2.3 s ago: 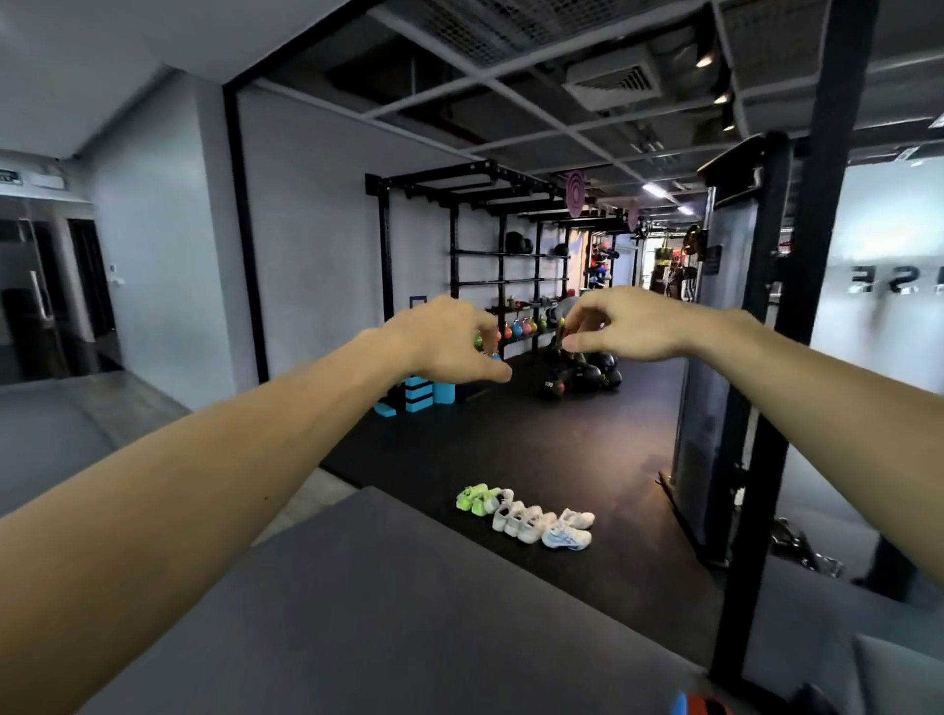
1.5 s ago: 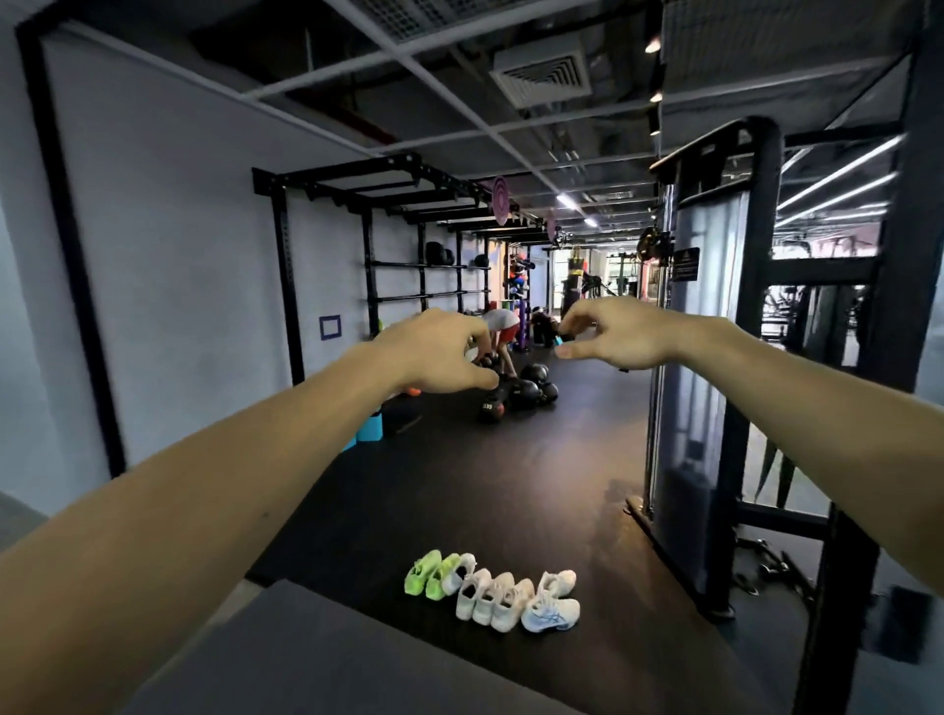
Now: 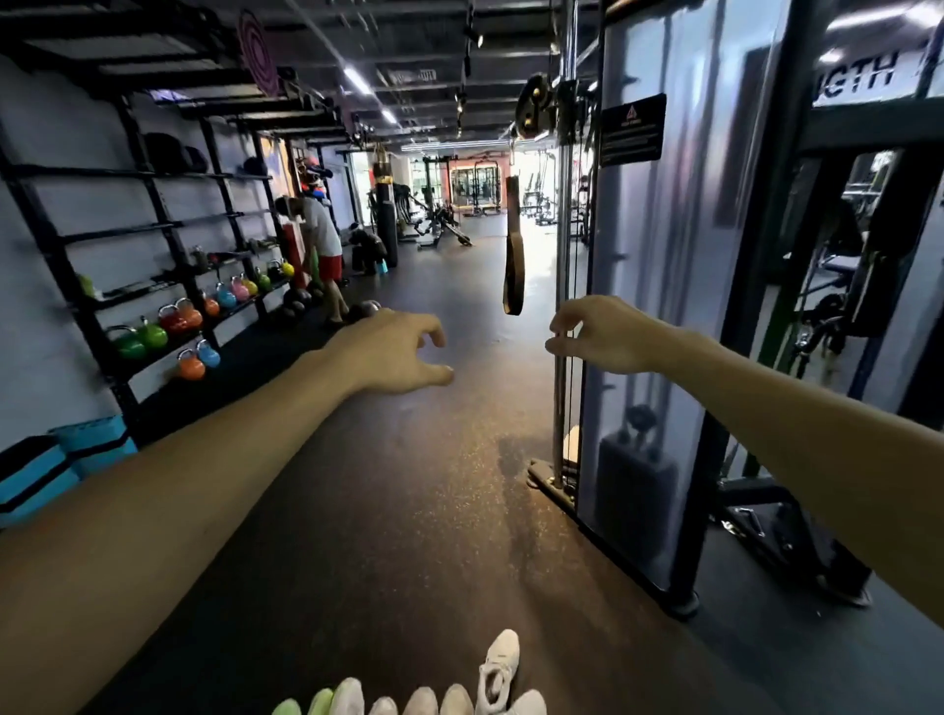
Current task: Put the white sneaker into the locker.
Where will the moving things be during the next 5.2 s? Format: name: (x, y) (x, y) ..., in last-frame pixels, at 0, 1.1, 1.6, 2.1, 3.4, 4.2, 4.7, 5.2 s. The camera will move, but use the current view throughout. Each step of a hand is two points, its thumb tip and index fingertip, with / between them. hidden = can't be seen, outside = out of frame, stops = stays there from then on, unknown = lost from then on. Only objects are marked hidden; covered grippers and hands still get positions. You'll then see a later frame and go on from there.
white sneaker with blue trim (left shoe): (499, 671) (499, 671) (499, 671) (504, 674) (508, 545) (507, 249) (601, 181) hidden
white sneaker with blue trim (right shoe): (527, 705) (527, 705) (527, 705) outside (558, 554) (577, 241) (729, 170) hidden
left hand: (461, 372)/(449, 342) (488, 616)/(492, 594) (487, 714)/(494, 703) outside/(493, 702) (510, 583)/(510, 570) (516, 318)/(513, 295) (598, 288)/(579, 266) unknown
right hand: (541, 341)/(550, 327) (514, 587)/(522, 584) (496, 714)/(500, 712) outside (529, 580)/(535, 579) (544, 296)/(552, 281) (633, 276)/(656, 265) unknown

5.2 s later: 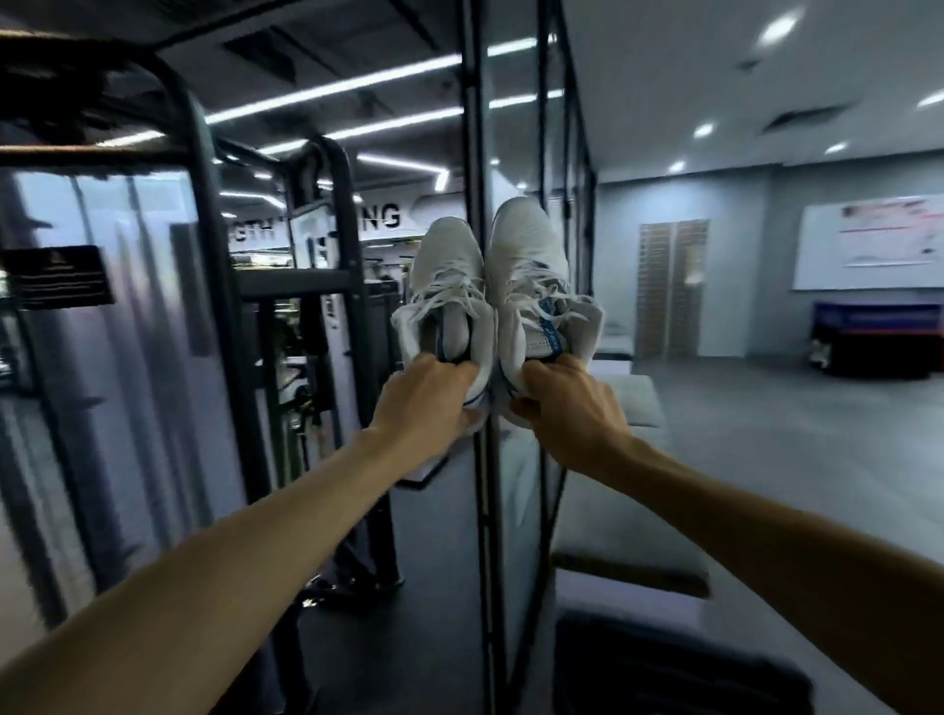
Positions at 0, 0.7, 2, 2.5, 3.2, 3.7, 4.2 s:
white sneaker with blue trim (left shoe): (447, 307) outside outside outside (921, 267) (805, 274) (758, 281)
white sneaker with blue trim (right shoe): (540, 298) outside outside outside outside (839, 271) (784, 277)
left hand: (500, 407)/(479, 392) outside outside outside (937, 290)/(929, 285) (830, 294)/(823, 288) (786, 300)/(781, 295)
right hand: (528, 392)/(545, 390) outside outside outside outside (834, 292)/(838, 292) (782, 300)/(784, 298)

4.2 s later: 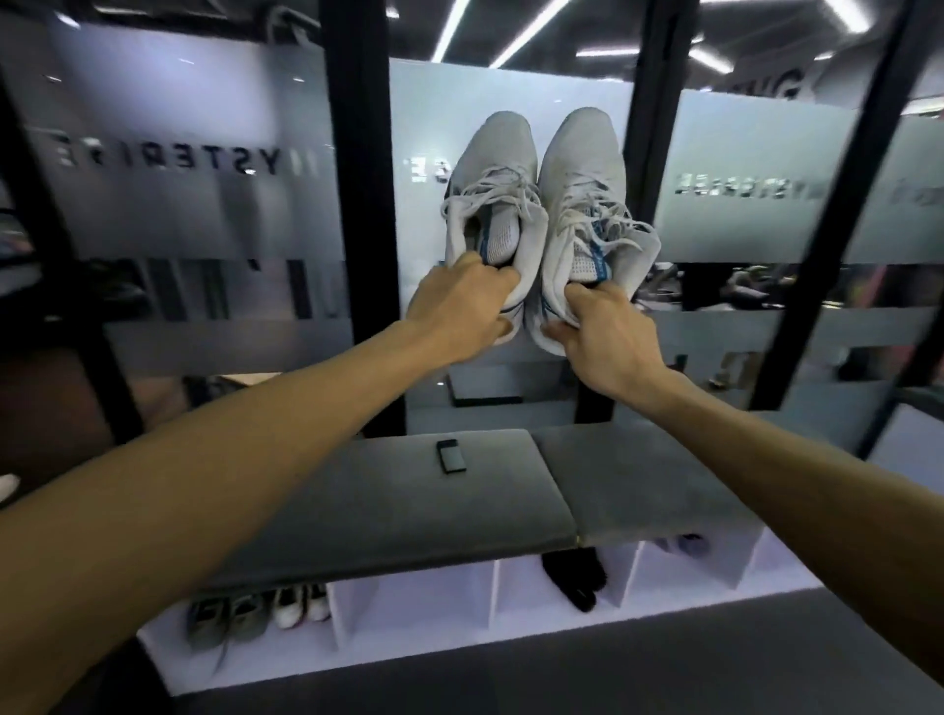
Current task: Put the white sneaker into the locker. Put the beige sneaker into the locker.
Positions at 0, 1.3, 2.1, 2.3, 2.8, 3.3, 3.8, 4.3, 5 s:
white sneaker with blue trim (left shoe): (494, 218) (355, 509) (347, 712) (352, 704) (363, 643) (365, 592) (365, 582) (363, 602) (363, 602)
white sneaker with blue trim (right shoe): (592, 221) (407, 488) (395, 686) (396, 683) (399, 631) (394, 586) (393, 578) (393, 593) (393, 593)
left hand: (506, 319)/(492, 292) (372, 549)/(362, 534) outside outside (372, 674)/(369, 661) (373, 616)/(375, 602) (371, 603)/(374, 583) (378, 615)/(374, 599) (371, 562)/(365, 544)
right hand: (543, 321)/(568, 320) (391, 540)/(402, 534) outside outside (389, 664)/(396, 659) (385, 610)/(389, 600) (390, 597)/(391, 585) (380, 615)/(382, 596) (386, 566)/(389, 539)

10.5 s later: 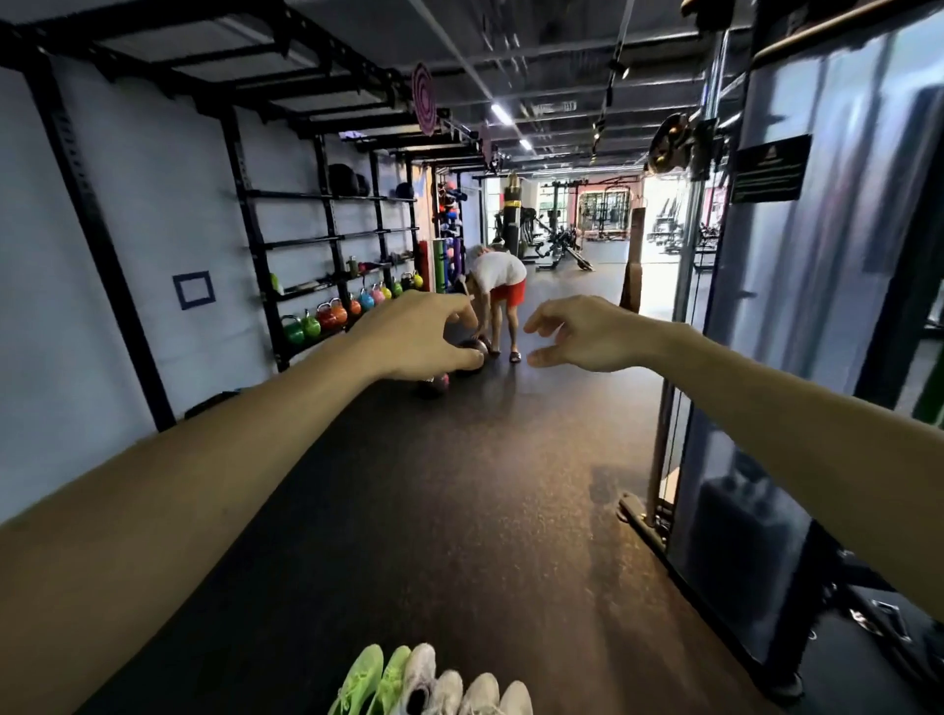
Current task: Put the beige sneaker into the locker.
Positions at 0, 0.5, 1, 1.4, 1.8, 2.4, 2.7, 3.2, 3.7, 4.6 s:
beige sneaker (left shoe): (479, 696) (479, 696) (479, 696) (479, 696) (479, 696) outside outside (494, 591) (516, 403) (612, 178)
beige sneaker (right shoe): (515, 699) (515, 699) (515, 699) (515, 699) (515, 699) outside outside (535, 599) (560, 403) (693, 165)
left hand: (488, 358)/(476, 325) (457, 374)/(458, 354) (473, 487)/(477, 466) (482, 616)/(484, 593) outside/(473, 709) outside outside (490, 626)/(488, 624) (510, 433)/(513, 429) (560, 253)/(551, 248)
right hand: (526, 360)/(526, 332) (485, 378)/(493, 359) (498, 480)/(504, 469) (496, 603)/(501, 595) outside outside outside (507, 643)/(506, 639) (524, 445)/(524, 442) (599, 263)/(599, 258)

